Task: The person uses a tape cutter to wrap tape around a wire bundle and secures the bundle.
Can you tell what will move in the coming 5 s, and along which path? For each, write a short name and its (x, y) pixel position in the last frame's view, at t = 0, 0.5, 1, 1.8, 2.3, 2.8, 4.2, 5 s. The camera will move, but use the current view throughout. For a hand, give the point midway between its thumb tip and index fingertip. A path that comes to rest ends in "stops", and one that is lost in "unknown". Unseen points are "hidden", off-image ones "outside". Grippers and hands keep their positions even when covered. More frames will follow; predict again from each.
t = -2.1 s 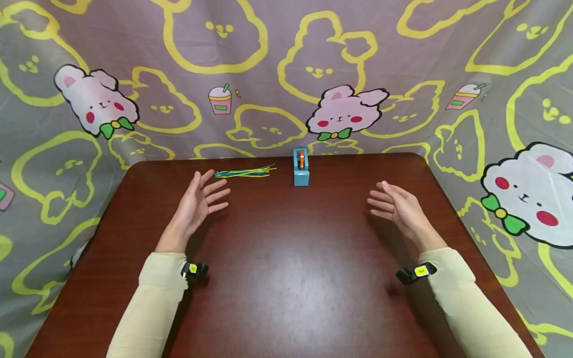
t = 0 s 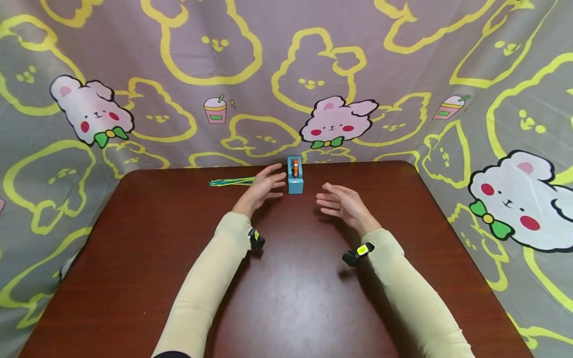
right hand: (324, 185) (312, 180) (306, 177) (297, 177) (296, 178) (297, 177) stops

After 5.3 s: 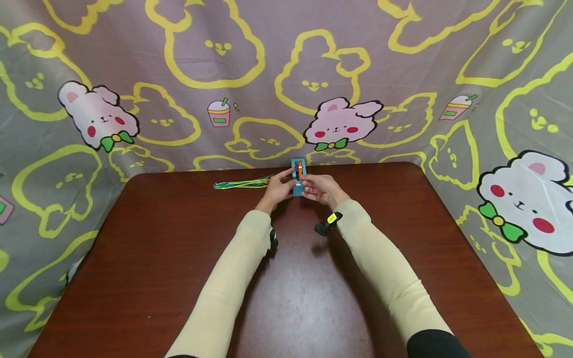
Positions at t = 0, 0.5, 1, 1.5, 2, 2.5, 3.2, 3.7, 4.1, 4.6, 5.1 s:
right hand: (300, 177) (301, 180) (301, 181) (302, 183) (301, 185) (301, 186) (300, 189) (301, 191) (302, 192) stops

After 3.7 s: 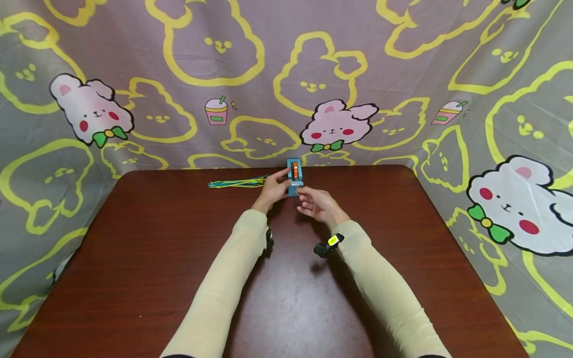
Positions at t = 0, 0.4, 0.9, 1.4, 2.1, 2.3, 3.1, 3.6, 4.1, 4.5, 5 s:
right hand: (297, 191) (298, 192) (298, 194) (298, 196) (299, 198) (299, 199) (298, 201) (298, 204) (299, 206) stops

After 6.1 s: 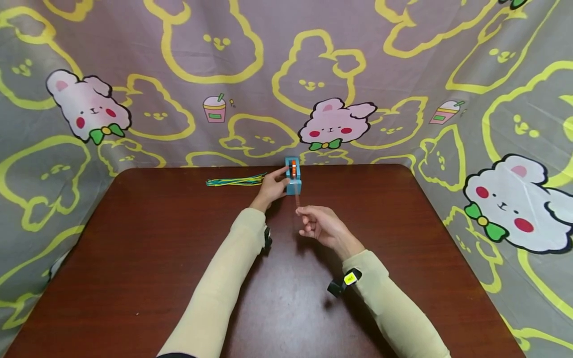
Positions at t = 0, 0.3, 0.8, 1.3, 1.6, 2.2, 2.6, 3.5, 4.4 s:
left hand: (288, 172) (288, 172) (289, 172) (289, 172) (288, 172) (267, 167) (249, 169) (236, 177) (236, 179)

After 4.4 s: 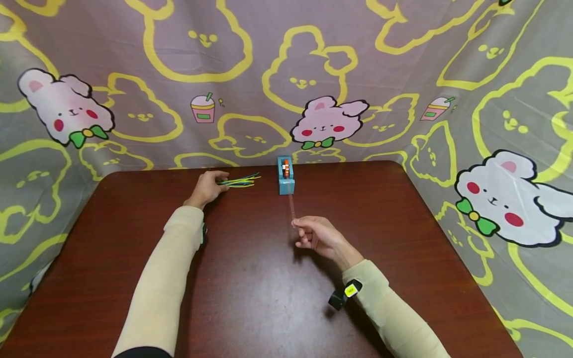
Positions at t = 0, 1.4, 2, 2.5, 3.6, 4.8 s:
yellow and green wire bundle: (228, 183) (230, 183) (231, 182) (229, 184) (225, 191) (254, 207)
left hand: (227, 180) (230, 187) (230, 187) (230, 186) (226, 191) (254, 208)

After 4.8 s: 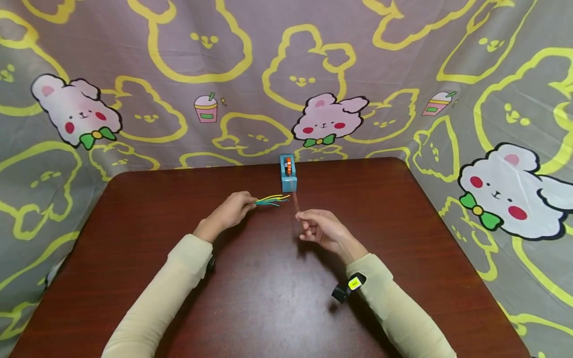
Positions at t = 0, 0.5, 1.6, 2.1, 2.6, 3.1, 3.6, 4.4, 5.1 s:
yellow and green wire bundle: (255, 203) (276, 207) (292, 211) stops
left hand: (257, 205) (278, 210) (296, 215) stops

